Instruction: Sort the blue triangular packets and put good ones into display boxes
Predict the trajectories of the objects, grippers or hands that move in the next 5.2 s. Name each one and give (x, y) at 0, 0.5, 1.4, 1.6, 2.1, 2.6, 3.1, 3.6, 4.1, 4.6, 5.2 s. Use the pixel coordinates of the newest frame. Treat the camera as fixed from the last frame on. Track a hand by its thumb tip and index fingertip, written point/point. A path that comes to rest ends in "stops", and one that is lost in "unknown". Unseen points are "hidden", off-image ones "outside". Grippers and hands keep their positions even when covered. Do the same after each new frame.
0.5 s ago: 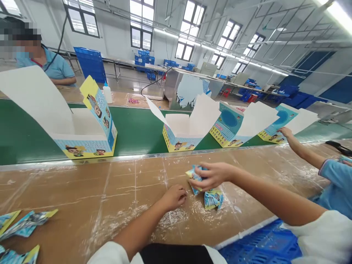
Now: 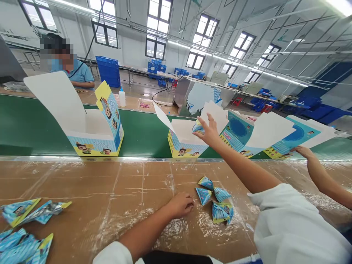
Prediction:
blue triangular packet: (198, 127) (180, 144) hidden hidden hidden hidden hidden hidden hidden hidden hidden
blue triangular packet: (221, 194) (221, 194) (221, 194) (221, 194) (232, 188) (241, 173) (255, 151) (242, 182) (267, 167) (275, 147) (283, 215)
blue triangular packet: (206, 183) (206, 183) (206, 183) (213, 183) (230, 179) (234, 170) (243, 147) (223, 175) (197, 171) (201, 167) (211, 170)
left hand: (192, 209)/(194, 208) (191, 205)/(193, 204) (201, 201)/(203, 201) (205, 201)/(206, 201) (213, 200)/(215, 202) (220, 200)/(222, 201) (227, 200)/(229, 201) (231, 169)/(230, 171) (209, 163)/(212, 166) (218, 163)/(215, 165) (237, 171)/(222, 167)
right hand: (195, 131)/(198, 119) (189, 156)/(180, 151) (213, 170)/(206, 159) (217, 186)/(208, 173) (237, 189)/(226, 178) (242, 170)/(235, 162) (247, 170)/(240, 168) (240, 184)/(232, 172) (268, 167)/(264, 162) (269, 158)/(265, 159) (257, 174)/(255, 177)

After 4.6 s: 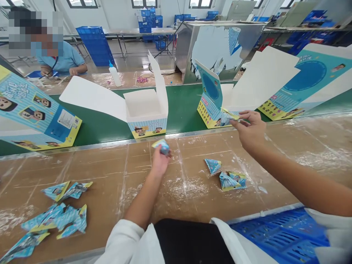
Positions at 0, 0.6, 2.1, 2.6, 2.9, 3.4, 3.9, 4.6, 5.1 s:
blue triangular packet: (231, 116) (225, 195) (228, 115) hidden hidden hidden hidden hidden hidden
blue triangular packet: (162, 147) (172, 150) (207, 155) (211, 122) hidden hidden hidden hidden hidden
blue triangular packet: (213, 166) (213, 166) (213, 166) (213, 166) (226, 164) (228, 162) (232, 158) (230, 154) hidden
blue triangular packet: (230, 180) (230, 180) (230, 180) (230, 180) (230, 180) (230, 181) (222, 141) (227, 162) hidden
left hand: (161, 146)/(163, 147) (175, 154)/(168, 149) (219, 159)/(210, 145) (218, 124)/(214, 118) (217, 165)/(216, 158) (221, 156)/(222, 159) (215, 159)/(213, 163) (206, 154)/(207, 155) (204, 176)/(202, 172)
right hand: (221, 133)/(220, 134) (212, 152)/(212, 155) (234, 108)/(240, 118) (226, 133)/(232, 136) (227, 166)/(234, 166) (232, 165)/(234, 167) (247, 132)/(241, 139) (235, 151)/(237, 155) unknown

